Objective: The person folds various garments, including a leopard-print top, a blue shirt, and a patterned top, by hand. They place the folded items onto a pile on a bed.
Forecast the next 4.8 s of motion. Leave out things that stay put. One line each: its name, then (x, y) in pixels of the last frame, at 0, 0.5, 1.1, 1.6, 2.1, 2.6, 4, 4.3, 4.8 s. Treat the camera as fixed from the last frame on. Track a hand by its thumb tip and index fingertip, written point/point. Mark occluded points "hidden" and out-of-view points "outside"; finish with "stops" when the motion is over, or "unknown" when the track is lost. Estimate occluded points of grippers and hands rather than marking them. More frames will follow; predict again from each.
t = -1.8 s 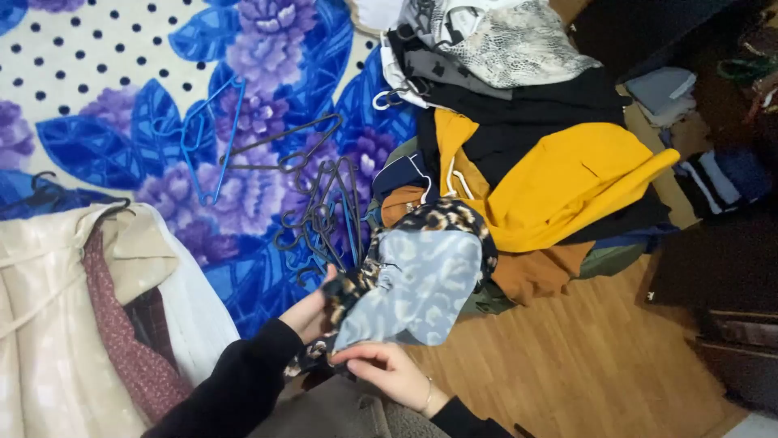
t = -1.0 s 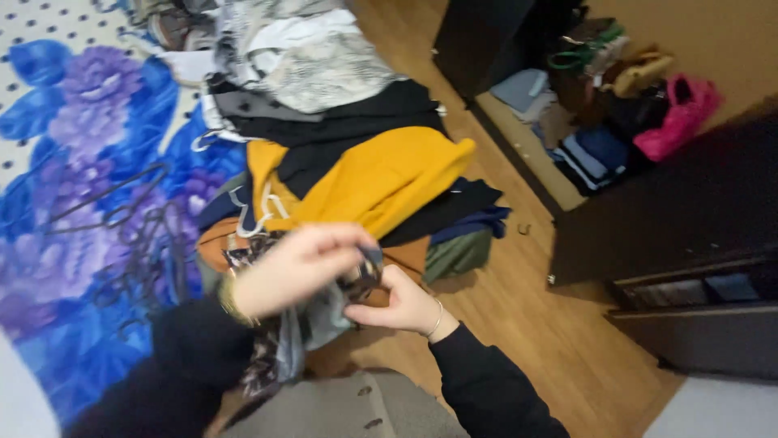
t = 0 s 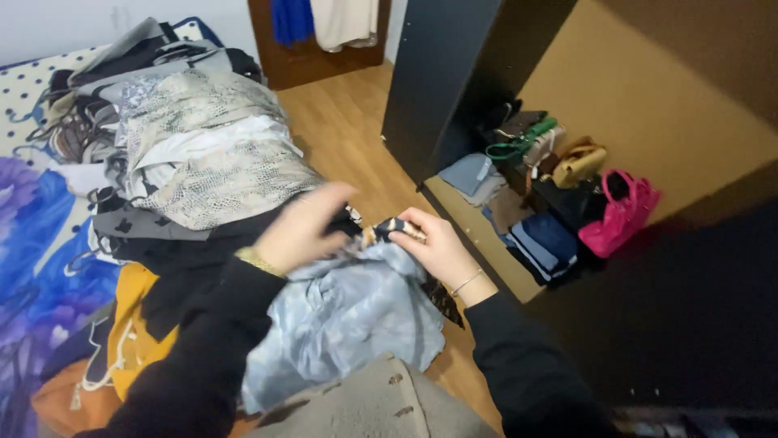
black leopard-print shirt: (353, 310) (435, 293) (471, 207) (416, 141) (370, 120) (330, 129) (258, 124) (265, 103) (318, 101)
snake-print blouse on a black hanger: (213, 152) (213, 152) (213, 152) (213, 152) (213, 152) (213, 152) (229, 180) (230, 132) (273, 78)
left hand: (343, 235)/(354, 191) (442, 237)/(440, 224) (426, 196)/(424, 176) (376, 152)/(365, 135) (360, 137)/(347, 134) (328, 135)/(312, 132) (275, 127)/(260, 135) (266, 109)/(251, 123) (289, 92)/(287, 106)
right hand: (391, 237)/(394, 227) (487, 216)/(474, 211) (493, 152)/(484, 151) (425, 91)/(417, 89) (359, 96)/(350, 94) (316, 110)/(309, 116) (159, 178)/(152, 180) (178, 121)/(171, 124) (262, 72)/(257, 65)

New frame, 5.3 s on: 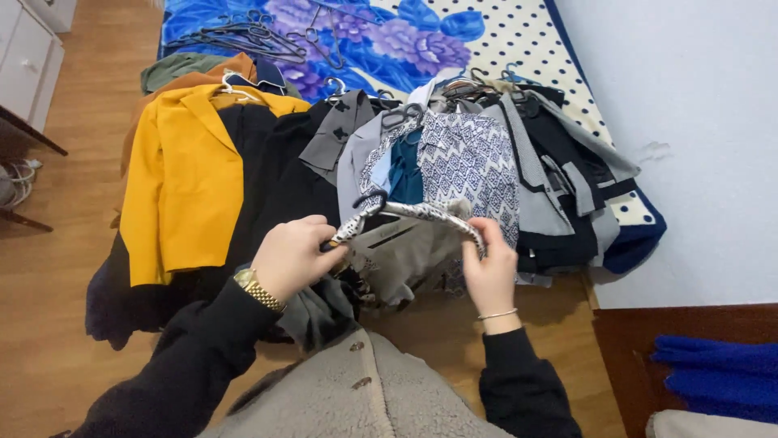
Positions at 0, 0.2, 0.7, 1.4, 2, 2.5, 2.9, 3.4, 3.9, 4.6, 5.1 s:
black leopard-print shirt: (319, 310) (331, 316) (343, 323) (301, 217) (310, 189) (342, 222) (352, 263) (350, 205) (290, 335) (286, 389) (315, 330)
snake-print blouse on a black hanger: (407, 243) (421, 247) (427, 263) (482, 223) (503, 177) (451, 235) (453, 250) (483, 223) (404, 266) (388, 346) (390, 367)
left hand: (349, 248)/(325, 254) (360, 252)/(337, 259) (389, 267)/(367, 255) (261, 17)/(257, 40) outside (464, 36)/(464, 15) (413, 184)/(408, 150) (217, 208)/(230, 182) (319, 279)/(270, 264) (312, 348)/(298, 336) (297, 392)/(283, 371)
right hand: (469, 242)/(467, 226) (385, 290)/(382, 275) (472, 248)/(463, 229) (607, 195)/(599, 189) (648, 162)/(646, 162) (509, 184)/(492, 172) (502, 202)/(498, 187) (531, 210)/(530, 186) (462, 235)/(453, 228) (413, 302)/(382, 268) (377, 267)/(366, 245)

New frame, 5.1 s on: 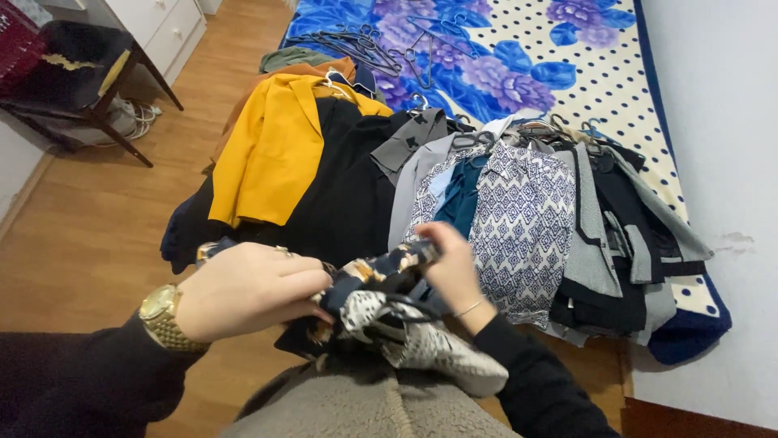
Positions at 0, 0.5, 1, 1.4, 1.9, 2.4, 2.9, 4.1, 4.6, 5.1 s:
black leopard-print shirt: (353, 282) (329, 273) (387, 259) (371, 238) (363, 205) (354, 245) (372, 261) (506, 140) (583, 202) (474, 177)
snake-print blouse on a black hanger: (407, 335) (384, 258) (352, 233) (330, 217) (303, 170) (318, 195) (375, 198) hidden hidden (490, 84)
left hand: (331, 312)/(325, 292) (280, 236)/(248, 242) (317, 257)/(295, 278) (281, 233)/(280, 232) (259, 185)/(264, 195) (267, 206)/(255, 211) (329, 184)/(303, 191) (335, 235)/(344, 204) (353, 308)/(356, 295) (293, 316)/(296, 311)
right hand: (416, 255)/(413, 232) (513, 237)/(501, 218) (401, 285)/(394, 280) (445, 254)/(460, 233) (360, 321)/(365, 313) (557, 231)/(547, 227) (444, 196)/(452, 184) unknown

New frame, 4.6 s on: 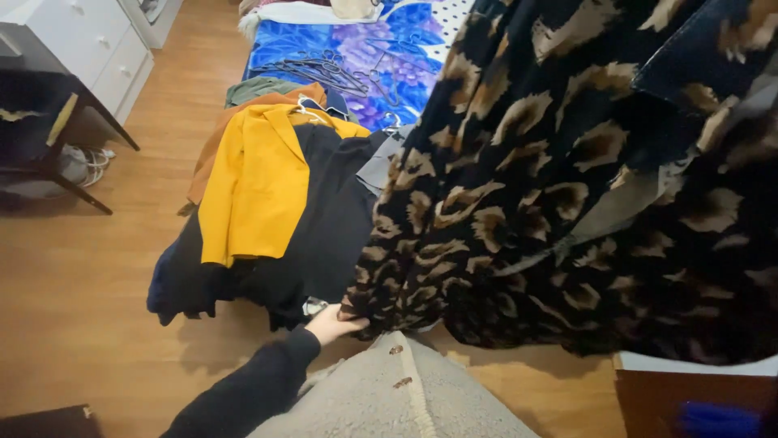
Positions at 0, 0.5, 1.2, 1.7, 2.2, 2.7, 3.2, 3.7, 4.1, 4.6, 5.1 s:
black leopard-print shirt: (571, 195) (496, 181) (196, 51) outside outside (12, 13) outside outside outside outside outside
snake-print blouse on a black hanger: hidden (500, 100) (120, 41) outside outside outside outside outside outside outside outside
left hand: (370, 327)/(370, 313) (306, 346)/(306, 341) (107, 229)/(83, 221) outside outside outside outside outside outside outside outside

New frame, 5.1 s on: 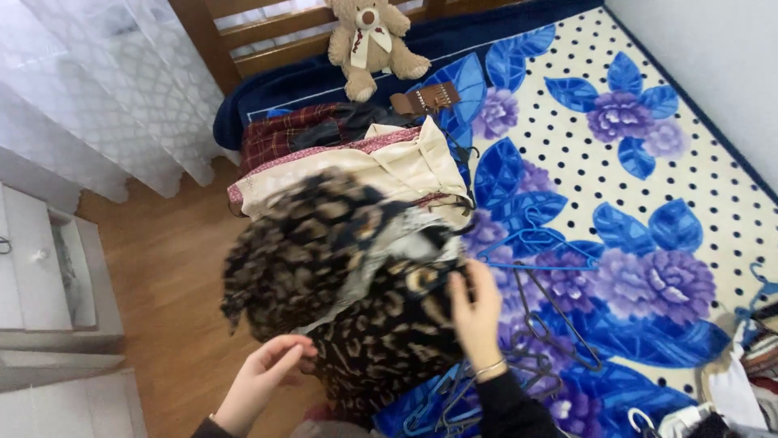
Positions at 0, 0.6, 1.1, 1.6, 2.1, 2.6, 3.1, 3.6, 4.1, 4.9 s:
black leopard-print shirt: (346, 292) (391, 273) (379, 285) (393, 256) stops
snake-print blouse on a black hanger: (407, 243) (482, 202) (478, 218) stops
left hand: (297, 348)/(308, 344) (307, 328)/(318, 329) (316, 327)/(326, 330) (360, 334)/(369, 333) (406, 414)/(412, 417) outside outside outside outside outside
right hand: (454, 278)/(461, 264) (509, 229)/(511, 230) (495, 246)/(499, 237) (431, 389)/(426, 386) outside outside outside outside outside outside

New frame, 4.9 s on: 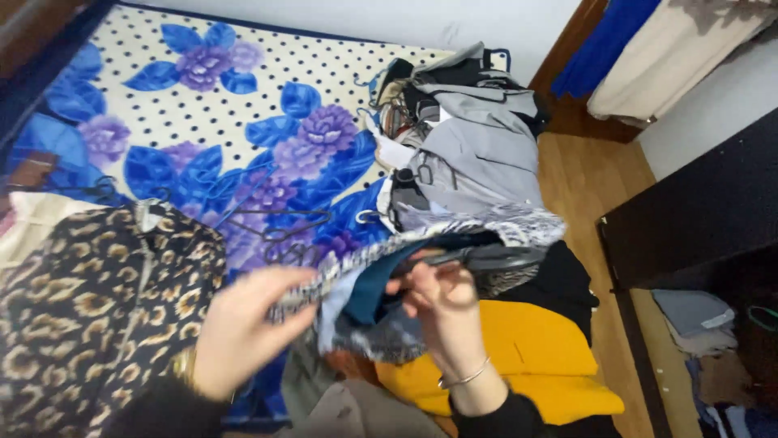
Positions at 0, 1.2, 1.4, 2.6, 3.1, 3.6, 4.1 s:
navy and white patterned top: (425, 243) (399, 246) (389, 231) (386, 331) (384, 316) (338, 315) (298, 315)
dark teal top: (383, 280) (319, 290) (318, 298) (311, 352) (321, 346) (351, 345) (367, 345)
light blue shirt: (346, 319) (292, 377) (276, 390) (246, 359) (257, 367) (322, 367) (312, 350)
dark grey plastic hanger: (468, 258) (313, 219) (296, 231) (399, 336) (473, 348) (464, 358) (464, 358)
left hand: (315, 305)/(316, 273) (246, 254)/(230, 226) (220, 254)/(209, 221) (274, 297)/(277, 272) (259, 316)/(261, 284) (307, 343)/(304, 320) (230, 329)/(226, 309)
right hand: (416, 260)/(412, 275) (450, 238)/(458, 201) (466, 238)/(453, 203) (435, 322)/(430, 309) (495, 350)/(516, 346) (334, 322)/(334, 323) (356, 315)/(359, 318)

